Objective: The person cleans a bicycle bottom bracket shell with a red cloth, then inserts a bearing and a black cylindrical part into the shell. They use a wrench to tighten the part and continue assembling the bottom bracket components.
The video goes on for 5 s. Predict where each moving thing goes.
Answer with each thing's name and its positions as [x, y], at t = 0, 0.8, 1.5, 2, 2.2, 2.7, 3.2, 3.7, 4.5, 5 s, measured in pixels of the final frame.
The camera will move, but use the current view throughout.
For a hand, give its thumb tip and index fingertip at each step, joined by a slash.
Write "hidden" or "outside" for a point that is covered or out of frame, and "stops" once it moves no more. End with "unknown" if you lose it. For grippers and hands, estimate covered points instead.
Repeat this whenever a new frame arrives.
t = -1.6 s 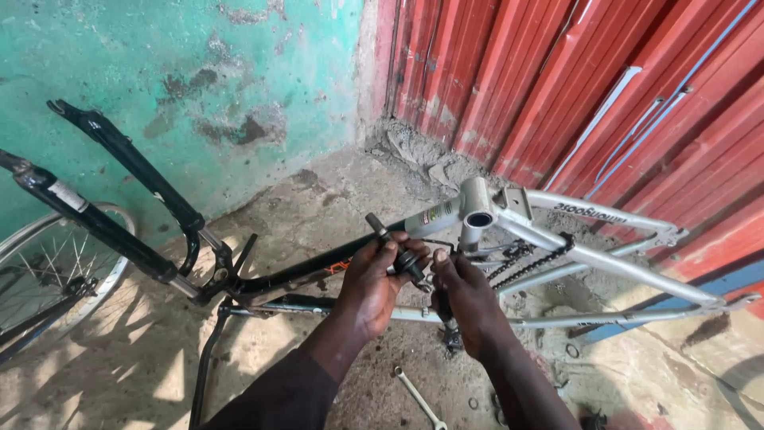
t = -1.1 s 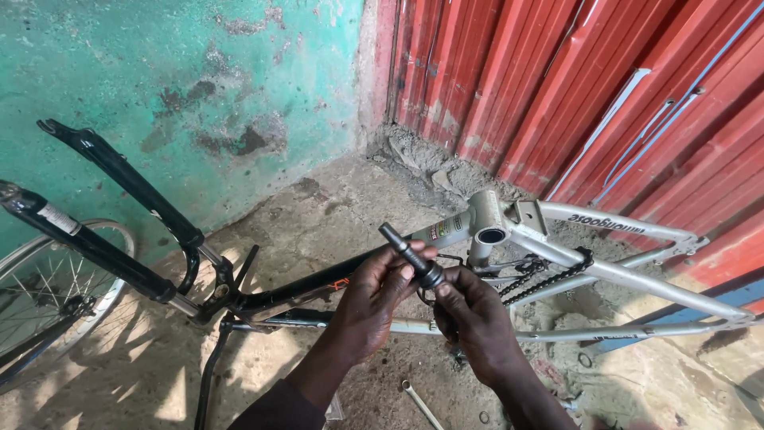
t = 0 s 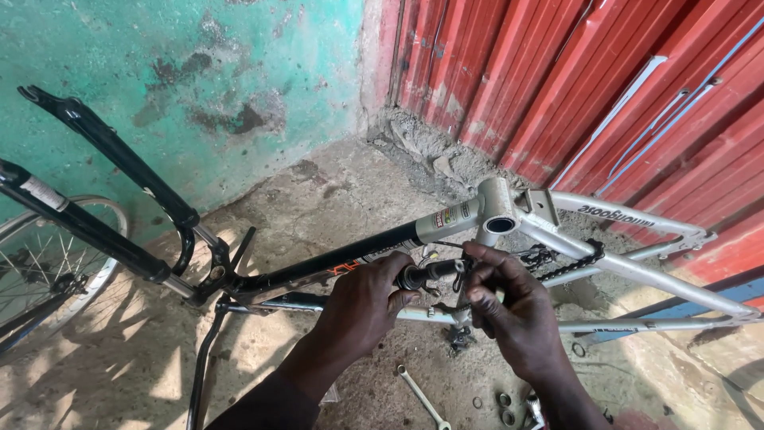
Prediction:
black bottom bracket spindle: [427, 274] [426, 282] [435, 270] [438, 269] [436, 271] [441, 254] [436, 256] [444, 267] [451, 322] [447, 370]
black cylindrical bearing cup: hidden hidden hidden hidden hidden [457, 315] [461, 289] [447, 304] [497, 344] [504, 384]
caged ball bearing ring: [411, 277] [403, 280] hidden hidden hidden [401, 290] [387, 285] [414, 299] hidden hidden
left hand: [406, 301]/[407, 268] [406, 302]/[402, 269] [414, 283]/[415, 257] [412, 279]/[412, 253] [412, 278]/[415, 259] [393, 252]/[403, 261] [392, 257]/[396, 258] [400, 259]/[432, 276] [449, 291]/[446, 290] [443, 379]/[434, 380]
right hand: [468, 296]/[470, 247] [461, 291]/[463, 299] [470, 291]/[469, 280] [490, 281]/[463, 314] [473, 286]/[469, 303] [472, 296]/[452, 288] [474, 293]/[458, 278] [432, 320]/[435, 291] [500, 322]/[490, 303] [506, 399]/[503, 396]

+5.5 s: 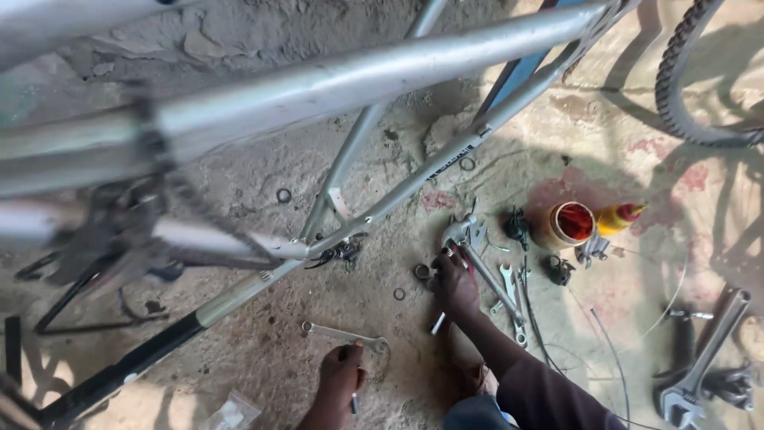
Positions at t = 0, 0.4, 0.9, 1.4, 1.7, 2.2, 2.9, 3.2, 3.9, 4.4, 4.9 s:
black bottom bracket spindle: [350, 373] [370, 317] [357, 321] [359, 322] [364, 331] [405, 324] [405, 324] [405, 324] [405, 324] hidden hidden
black cylindrical bearing cup: [416, 298] [435, 283] [441, 282] [448, 281] stops
thin metal ring washer: [399, 294] [399, 294] [403, 294] [394, 292] [405, 297] [425, 291] [464, 279] [488, 272] [328, 354] outside outside
left hand: [356, 345]/[357, 359] [378, 322]/[371, 315] [368, 308]/[379, 315] [380, 300]/[390, 298] [402, 290]/[406, 292] [484, 318]/[487, 324] [610, 392]/[598, 391] [496, 277]/[499, 283] [302, 378]/[318, 378] outside outside
right hand: [436, 281]/[436, 266] [429, 282]/[433, 266] [408, 300]/[407, 286] [395, 296]/[400, 288] [408, 288]/[410, 285] [500, 309]/[495, 306] outside outside outside outside outside

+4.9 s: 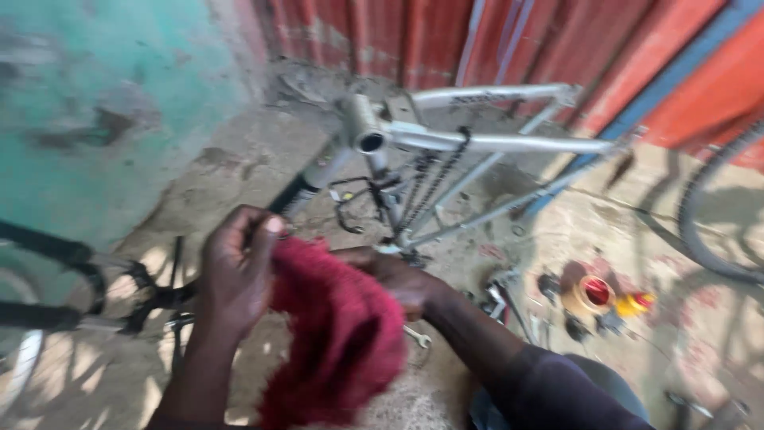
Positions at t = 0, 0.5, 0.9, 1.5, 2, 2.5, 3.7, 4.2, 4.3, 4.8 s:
thin metal ring washer: [327, 234] [290, 226] [312, 232] [325, 251] [325, 246] [324, 241] hidden [311, 232] [317, 233] hidden
red cloth: [334, 332] [371, 258] [361, 276] [368, 279] [346, 283] [365, 269] [333, 274] [328, 265] stops
left hand: [272, 228]/[281, 234] [288, 230]/[293, 228] [311, 237]/[311, 233] [322, 250]/[325, 254] [318, 241]/[321, 227] [321, 250]/[324, 229] [316, 245]/[320, 232] [310, 243]/[311, 226] [318, 246]/[313, 232] [320, 274]/[318, 283]
right hand: [346, 304]/[316, 272] [344, 271]/[341, 270] [360, 254]/[357, 245] [362, 251]/[358, 247] [350, 257]/[346, 256] [369, 251]/[362, 254] [357, 260]/[354, 255] [372, 259]/[369, 257] [371, 260]/[368, 256] [375, 263]/[375, 267]

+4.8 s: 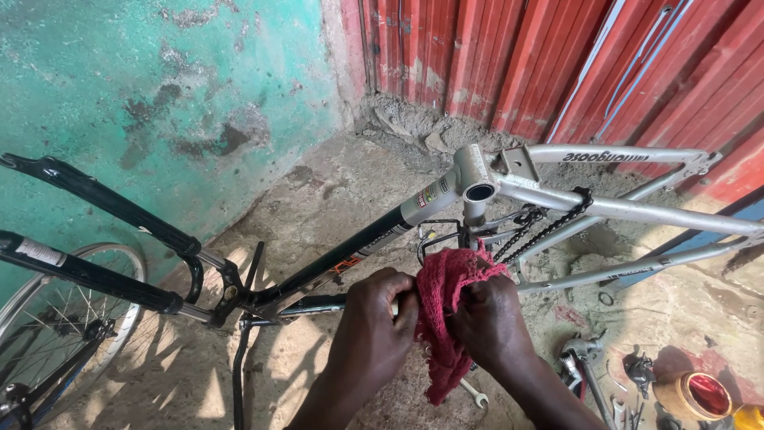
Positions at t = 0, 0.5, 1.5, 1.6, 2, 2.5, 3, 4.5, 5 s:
red cloth: [445, 311] [438, 315] [440, 319] [440, 323] [446, 310] [445, 317] [486, 309] [468, 318] [478, 324]
left hand: [410, 311]/[410, 321] [417, 286]/[418, 276] [425, 285]/[425, 271] [425, 282]/[424, 277] [424, 288]/[427, 274] [414, 299]/[418, 288] [419, 270]/[423, 259] [449, 276]/[448, 271] [427, 258]/[425, 247]
right hand: [461, 307]/[463, 313] [436, 319]/[434, 287] [445, 302]/[446, 292] [445, 305]/[448, 296] [451, 292]/[455, 283] [449, 310]/[443, 310] [495, 278]/[494, 265] [465, 307]/[461, 293] [502, 261]/[471, 256]

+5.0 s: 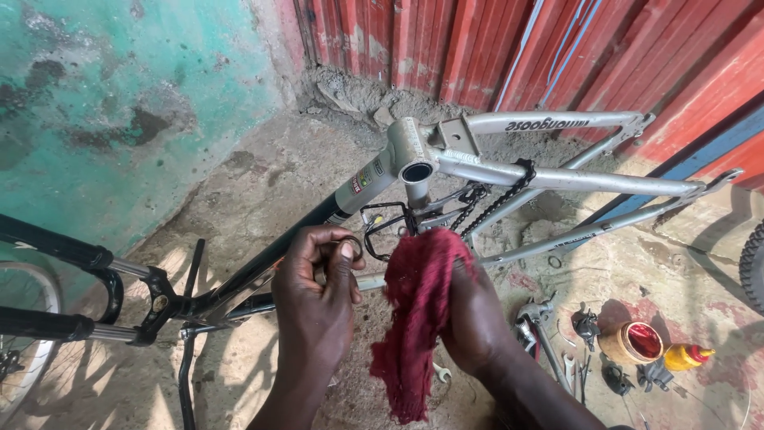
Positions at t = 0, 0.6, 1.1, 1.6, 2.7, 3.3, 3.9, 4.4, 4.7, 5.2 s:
thin metal ring washer: [351, 248] hidden hidden hidden [358, 264] hidden hidden [351, 253] [372, 260] [380, 273]
red cloth: [417, 317] [406, 296] [400, 313] [392, 300] [400, 313] [396, 305] [399, 328] [396, 320] [389, 318] [404, 314]
left hand: [355, 253]/[351, 242] [375, 277]/[375, 266] [374, 269]/[368, 267] [376, 275]/[380, 277] [362, 266]/[352, 266] [367, 288]/[363, 270] [375, 289]/[372, 276] [354, 261]/[347, 262] [372, 270]/[362, 274] [379, 290]/[377, 279]
right hand: [436, 248]/[406, 244] [393, 285]/[393, 275] [396, 288]/[413, 282] [393, 287]/[393, 291] [402, 280]/[401, 249] [387, 280]/[395, 278] [396, 281]/[396, 282] [404, 263]/[389, 265] [397, 260]/[395, 251] [393, 263]/[395, 262]

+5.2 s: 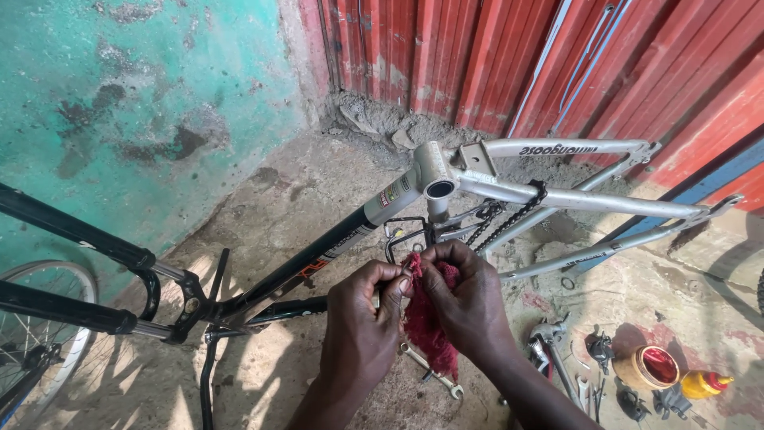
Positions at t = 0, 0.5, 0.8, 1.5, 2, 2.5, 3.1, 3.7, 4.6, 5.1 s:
caged ball bearing ring: hidden hidden hidden hidden [387, 375] [392, 391] [385, 381] [380, 382] [381, 384] [397, 396]
thin metal ring washer: [408, 278] [406, 282] [393, 261] [406, 271] [428, 354] [427, 375] hidden hidden [426, 362] [428, 370]
red cloth: [429, 317] [428, 314] [429, 329] [426, 321] [473, 426] outside outside outside [466, 415] [448, 427]
left hand: [407, 293]/[406, 284] [406, 292]/[407, 290] [389, 275]/[390, 270] [405, 285]/[406, 276] [428, 368]/[420, 340] [430, 388]/[425, 362] [420, 377]/[427, 361] [416, 375]/[422, 364] [418, 376]/[417, 373] [429, 382]/[425, 379]
right hand: [420, 270]/[421, 268] [417, 277]/[422, 274] [427, 281]/[424, 277] [417, 277]/[417, 270] [462, 355]/[462, 350] [437, 379]/[438, 375] [433, 380]/[428, 377] [432, 382]/[428, 384] [444, 384]/[444, 368] [440, 369]/[446, 360]

